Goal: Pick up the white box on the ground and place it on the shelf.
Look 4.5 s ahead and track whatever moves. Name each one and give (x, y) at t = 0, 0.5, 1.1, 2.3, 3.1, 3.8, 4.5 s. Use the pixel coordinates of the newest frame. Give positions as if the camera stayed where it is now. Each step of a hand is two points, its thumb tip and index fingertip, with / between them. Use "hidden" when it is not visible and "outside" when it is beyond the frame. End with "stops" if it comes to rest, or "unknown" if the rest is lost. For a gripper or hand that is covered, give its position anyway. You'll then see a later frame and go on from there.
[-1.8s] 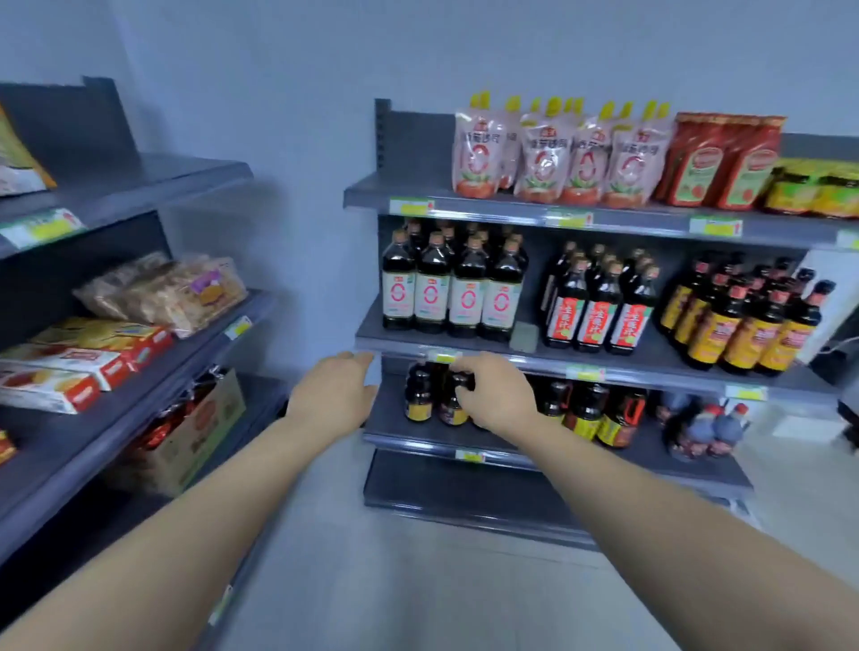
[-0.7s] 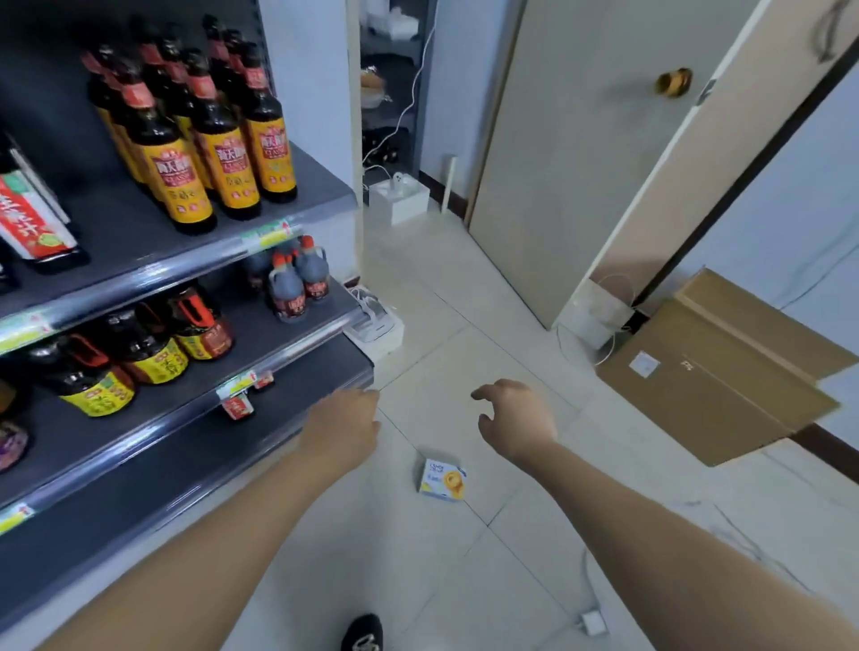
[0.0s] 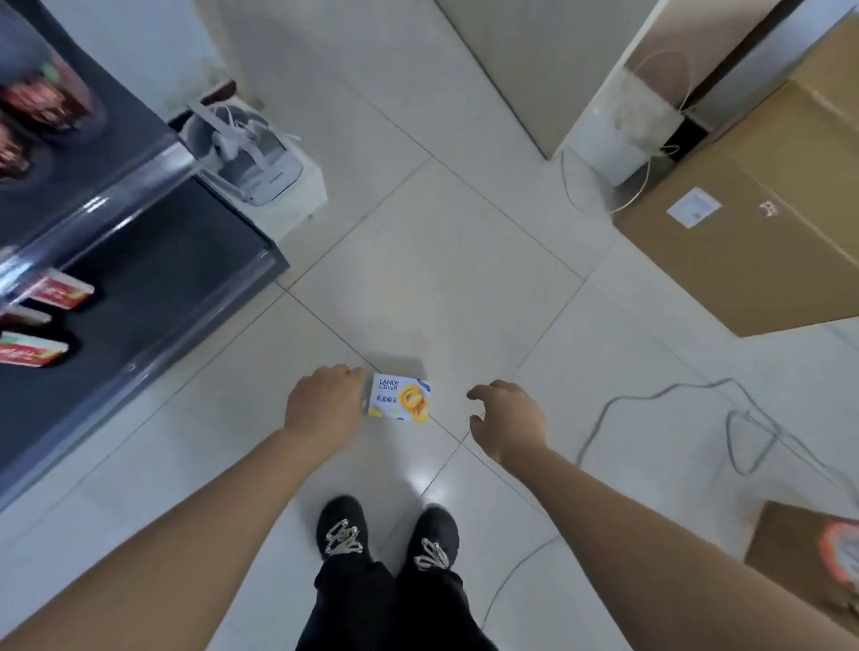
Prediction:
white Landy Castle cookie box: (399, 399) (400, 396) (386, 375) hidden hidden hidden hidden
right hand: (480, 409)/(469, 384) (427, 405)/(434, 395) (418, 379)/(414, 376) unknown

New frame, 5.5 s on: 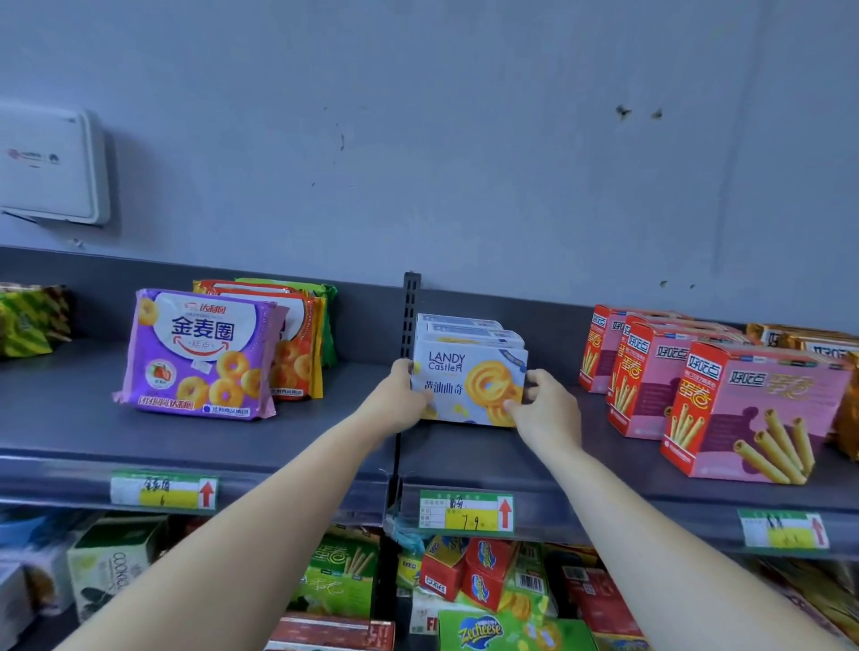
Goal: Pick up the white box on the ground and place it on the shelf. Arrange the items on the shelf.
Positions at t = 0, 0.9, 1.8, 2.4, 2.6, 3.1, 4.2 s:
left hand: (428, 390)/(417, 368) (167, 389)/(175, 370) outside outside outside outside outside
right hand: (510, 403)/(513, 387) (284, 370)/(309, 332) outside outside outside outside outside

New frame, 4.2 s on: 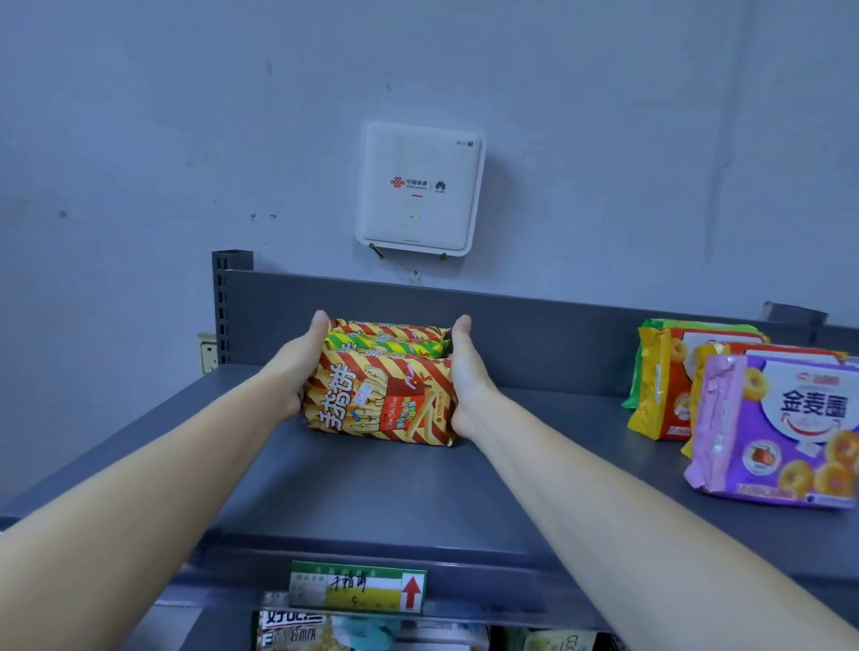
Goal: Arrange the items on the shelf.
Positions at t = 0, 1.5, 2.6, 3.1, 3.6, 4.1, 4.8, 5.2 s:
purple ring biscuit pack: (785, 428) (785, 428) (785, 428) (790, 435) (767, 432) (755, 436) (808, 436) (796, 431)
left hand: (330, 313)/(347, 356) (338, 339)/(317, 360) (719, 328)/(749, 381) (708, 330)/(755, 380) (691, 328)/(741, 382) (682, 314)/(745, 366) (814, 441)/(740, 381) (772, 468)/(730, 391)
right hand: (460, 311)/(413, 356) (467, 386)/(444, 401) outside/(851, 356) outside/(817, 384) outside/(783, 375) (836, 340)/(755, 362) outside/(773, 373) outside/(776, 393)

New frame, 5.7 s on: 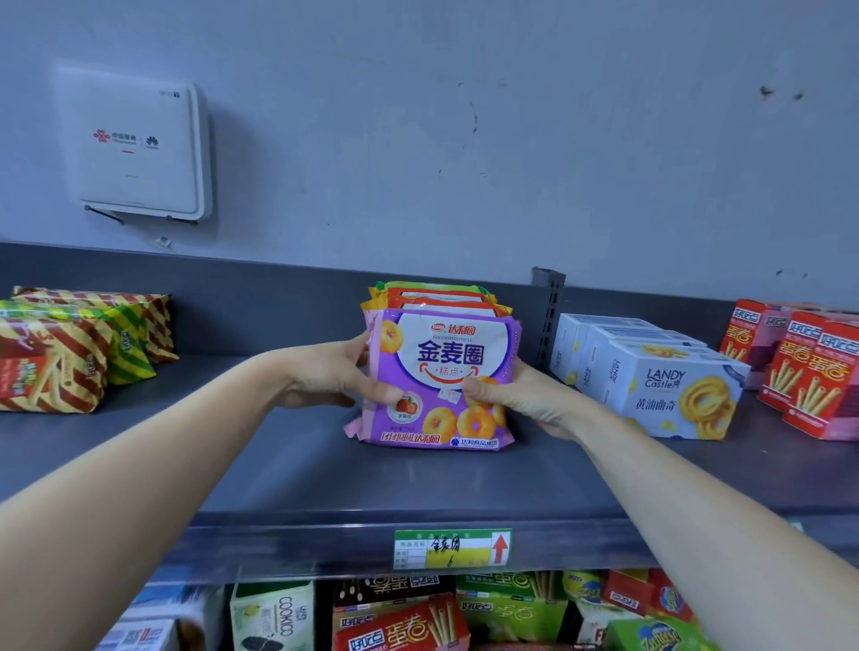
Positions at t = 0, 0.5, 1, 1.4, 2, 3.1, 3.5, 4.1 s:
white Landy Castle cookie box: (674, 393) (674, 393) (674, 393) (675, 394) (653, 394) (666, 389) stops
left hand: (414, 404)/(414, 354) (452, 177)/(432, 181) (622, 282)/(588, 281) (608, 301)/(630, 356) (591, 297)/(634, 337) (752, 269)/(748, 311) outside outside
right hand: (466, 390)/(451, 346) (671, 231)/(648, 269) (793, 296)/(744, 320) (739, 314)/(674, 350) (710, 305)/(646, 335) outside/(807, 314) outside outside

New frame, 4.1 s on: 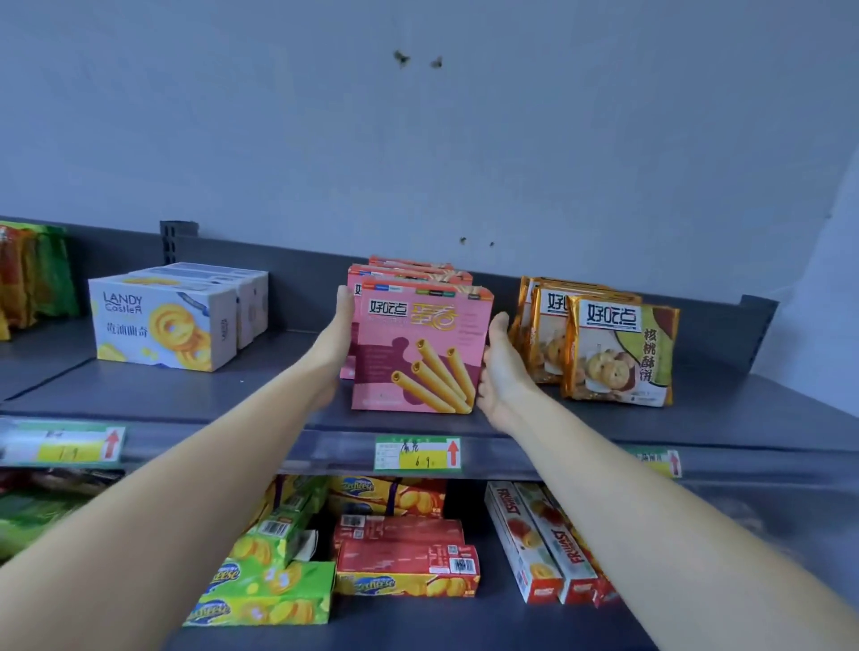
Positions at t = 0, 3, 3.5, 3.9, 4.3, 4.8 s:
left hand: (345, 280)/(395, 312) (337, 263)/(384, 307) unknown
right hand: (499, 309)/(445, 337) (487, 282)/(434, 303) unknown

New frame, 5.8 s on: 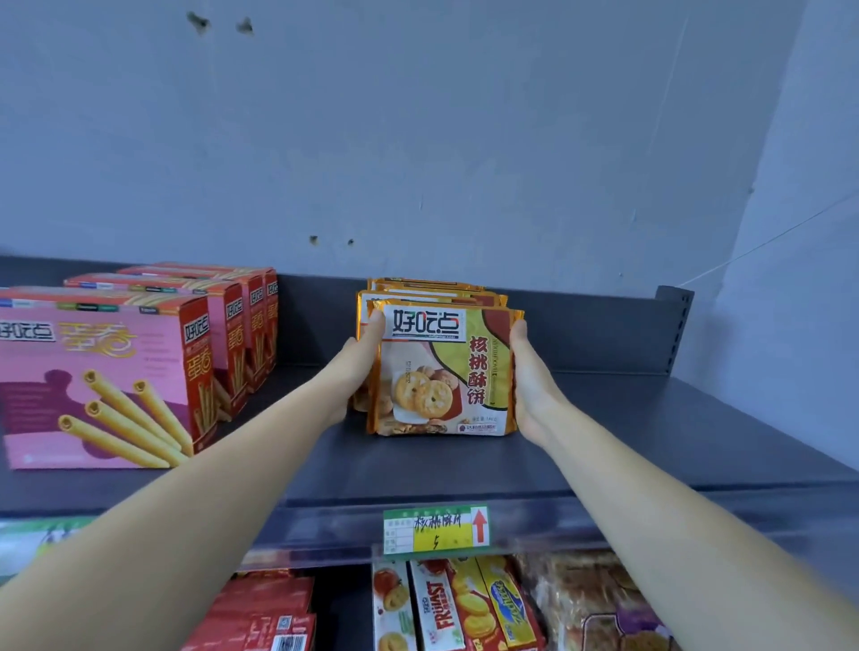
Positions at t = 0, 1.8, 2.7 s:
left hand: (391, 298)/(385, 339) (340, 288)/(399, 320) (345, 293)/(391, 326)
right hand: (514, 320)/(467, 344) (514, 299)/(465, 326) (523, 308)/(476, 332)

